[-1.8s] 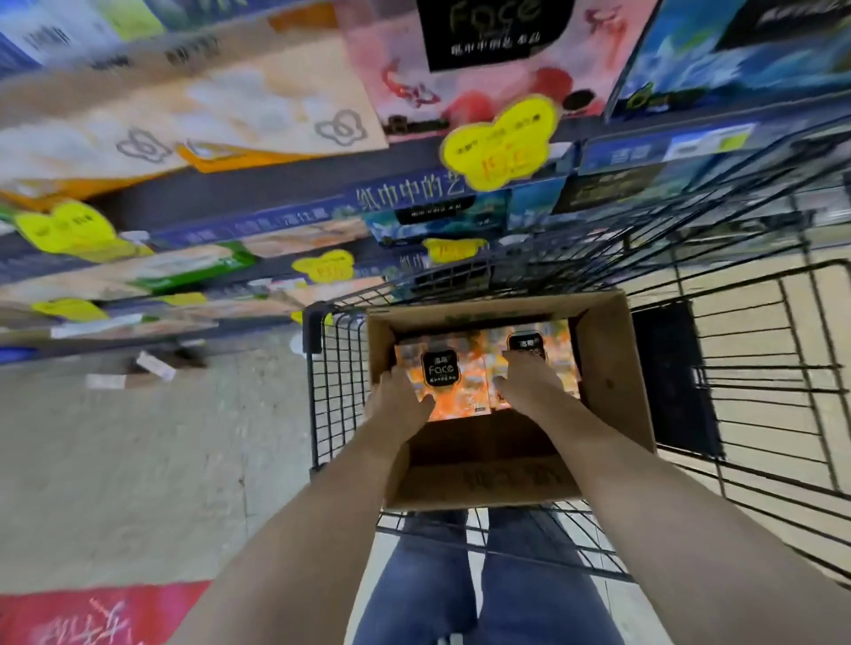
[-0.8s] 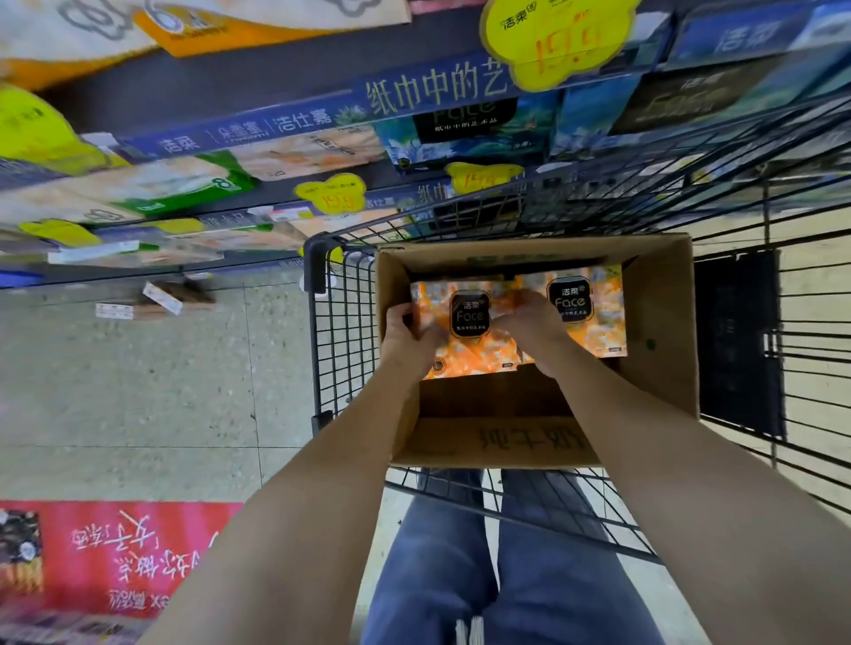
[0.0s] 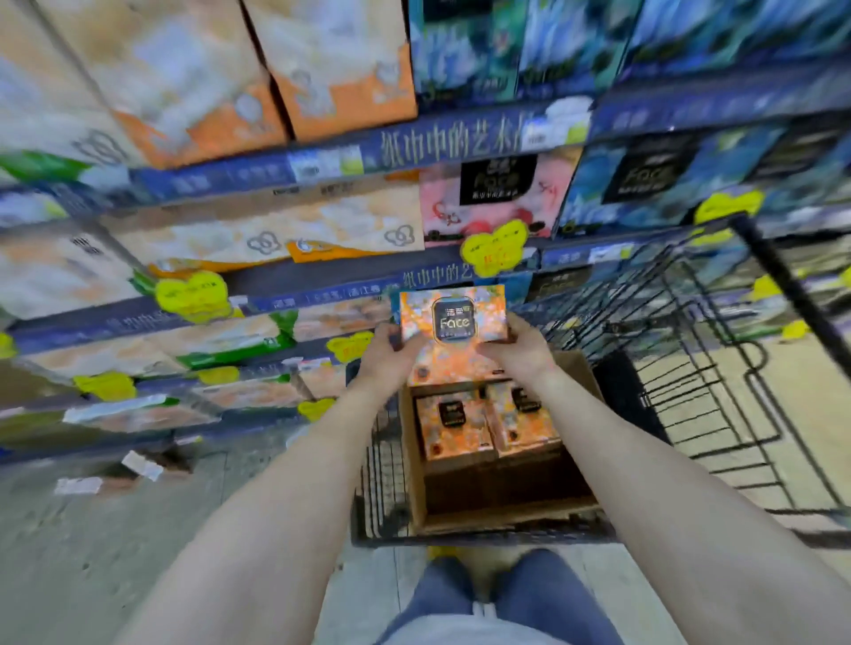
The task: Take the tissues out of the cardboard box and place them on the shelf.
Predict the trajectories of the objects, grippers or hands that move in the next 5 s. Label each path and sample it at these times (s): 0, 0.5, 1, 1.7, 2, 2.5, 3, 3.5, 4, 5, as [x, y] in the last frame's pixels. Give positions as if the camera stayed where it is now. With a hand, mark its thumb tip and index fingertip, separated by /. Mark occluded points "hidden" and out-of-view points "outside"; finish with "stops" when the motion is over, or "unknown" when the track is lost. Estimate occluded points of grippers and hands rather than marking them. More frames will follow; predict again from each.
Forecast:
orange Face tissue pack: [453, 334] [389, 283] outside hidden hidden hidden outside outside outside outside
left hand: [432, 332]/[410, 340] [340, 295]/[302, 277] outside unknown
right hand: [474, 348]/[488, 320] [425, 307]/[469, 229] outside unknown

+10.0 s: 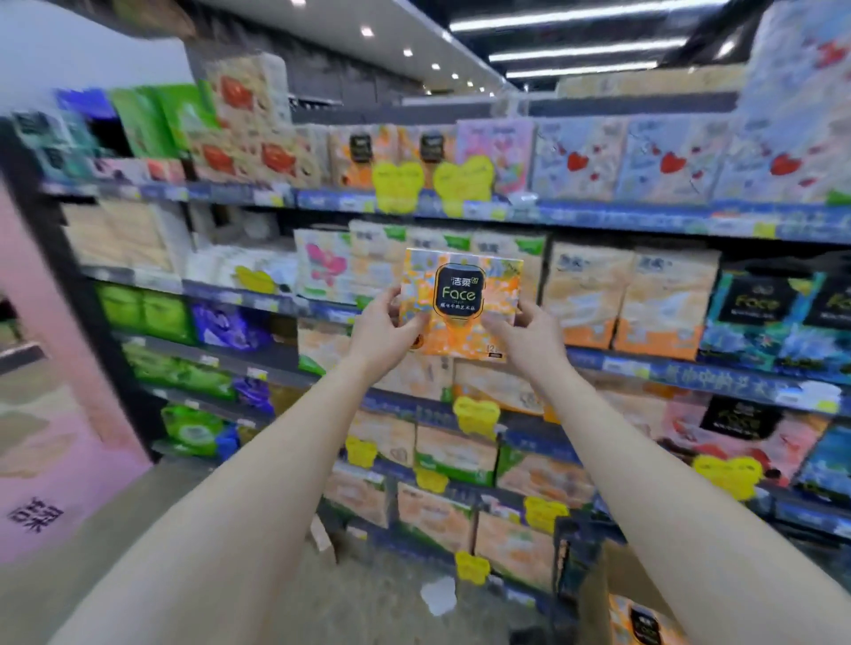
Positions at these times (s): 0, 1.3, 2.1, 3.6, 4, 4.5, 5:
orange Face tissue pack: [460, 305] [379, 117] [414, 137] [417, 154] [414, 153] [406, 153] [406, 153]
left hand: [427, 313]/[407, 291] [353, 124]/[350, 110] [393, 147]/[383, 125] [394, 148]/[386, 142] [388, 136]/[385, 142] [387, 148]/[391, 138] [440, 235]/[447, 214]
right hand: [481, 314]/[489, 304] [389, 123]/[393, 122] [437, 145]/[441, 134] [440, 159]/[449, 116] [438, 154]/[450, 118] [411, 147]/[418, 125] [473, 258]/[487, 247]

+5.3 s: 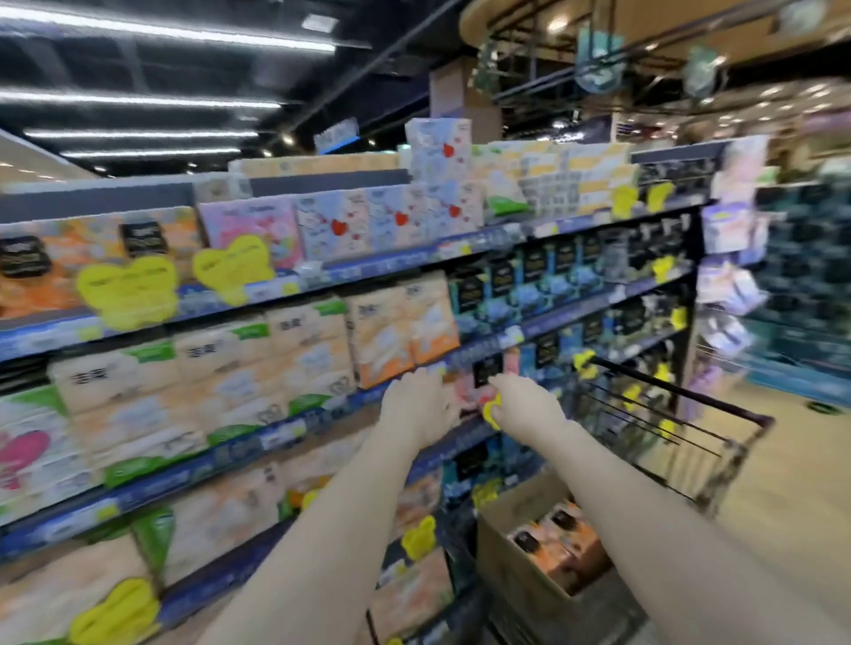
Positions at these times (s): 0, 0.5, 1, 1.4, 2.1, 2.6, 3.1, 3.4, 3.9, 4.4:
orange Face tissue pack: [536, 547] [536, 547] [536, 547] [536, 547] [536, 547] [532, 547] [539, 544] [538, 541] [540, 503] [506, 448]
left hand: [454, 399]/[438, 380] [547, 481]/[529, 464] [540, 492]/[525, 489] [546, 497]/[527, 494] [539, 542]/[512, 544] [537, 552]/[504, 555] [535, 540]/[514, 548] [534, 533]/[510, 545] [534, 501]/[511, 515] [507, 455]/[493, 460]
right hand: [494, 400]/[489, 383] [596, 488]/[589, 463] [586, 487]/[581, 484] [586, 492]/[581, 487] [581, 515]/[574, 511] [563, 533]/[556, 524] [555, 543]/[552, 539] [554, 536]/[552, 532] [552, 493]/[545, 491] [523, 446]/[516, 442]

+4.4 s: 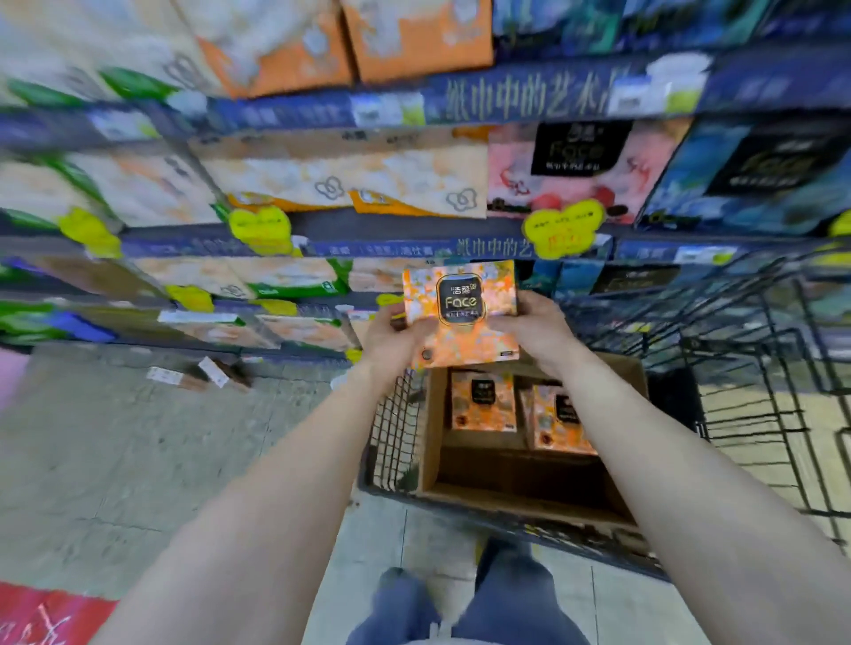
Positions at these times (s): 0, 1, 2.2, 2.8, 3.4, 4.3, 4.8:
orange Face tissue pack: [460, 313] outside outside outside outside outside outside
left hand: [433, 328]/[415, 318] outside outside outside outside outside outside
right hand: [486, 327]/[490, 312] outside outside outside outside outside outside

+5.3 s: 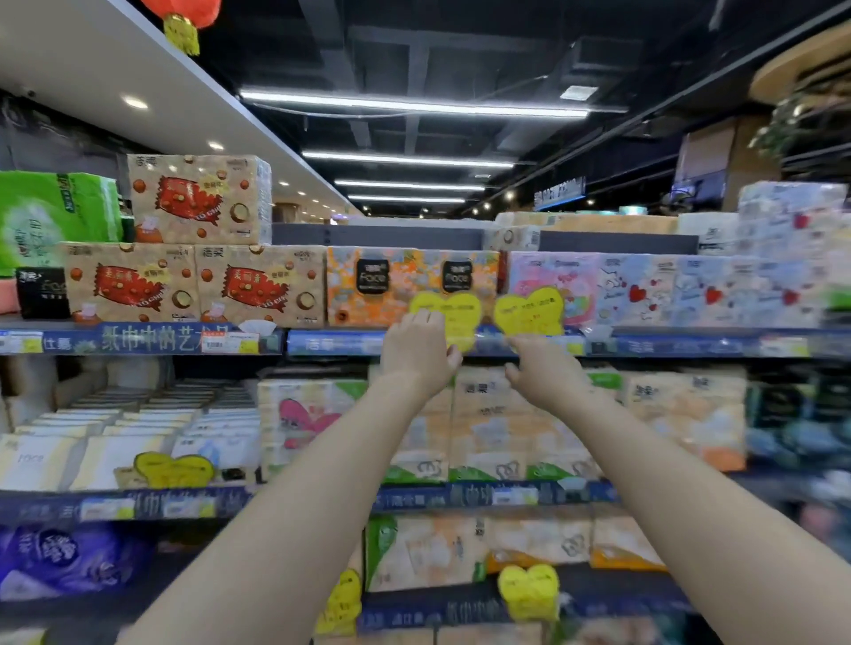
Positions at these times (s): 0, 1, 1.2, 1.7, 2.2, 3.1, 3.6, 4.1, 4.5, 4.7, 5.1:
orange Face tissue pack: hidden outside outside outside outside outside outside outside [737, 631] [671, 566] [514, 429]
left hand: [456, 341]/[439, 320] outside outside outside outside outside outside outside outside/[654, 611] [644, 576]/[577, 541] [488, 428]/[433, 405]
right hand: [508, 363]/[507, 345] outside outside outside outside outside outside outside [764, 616]/[753, 587] [703, 551]/[685, 527] [540, 412]/[540, 402]

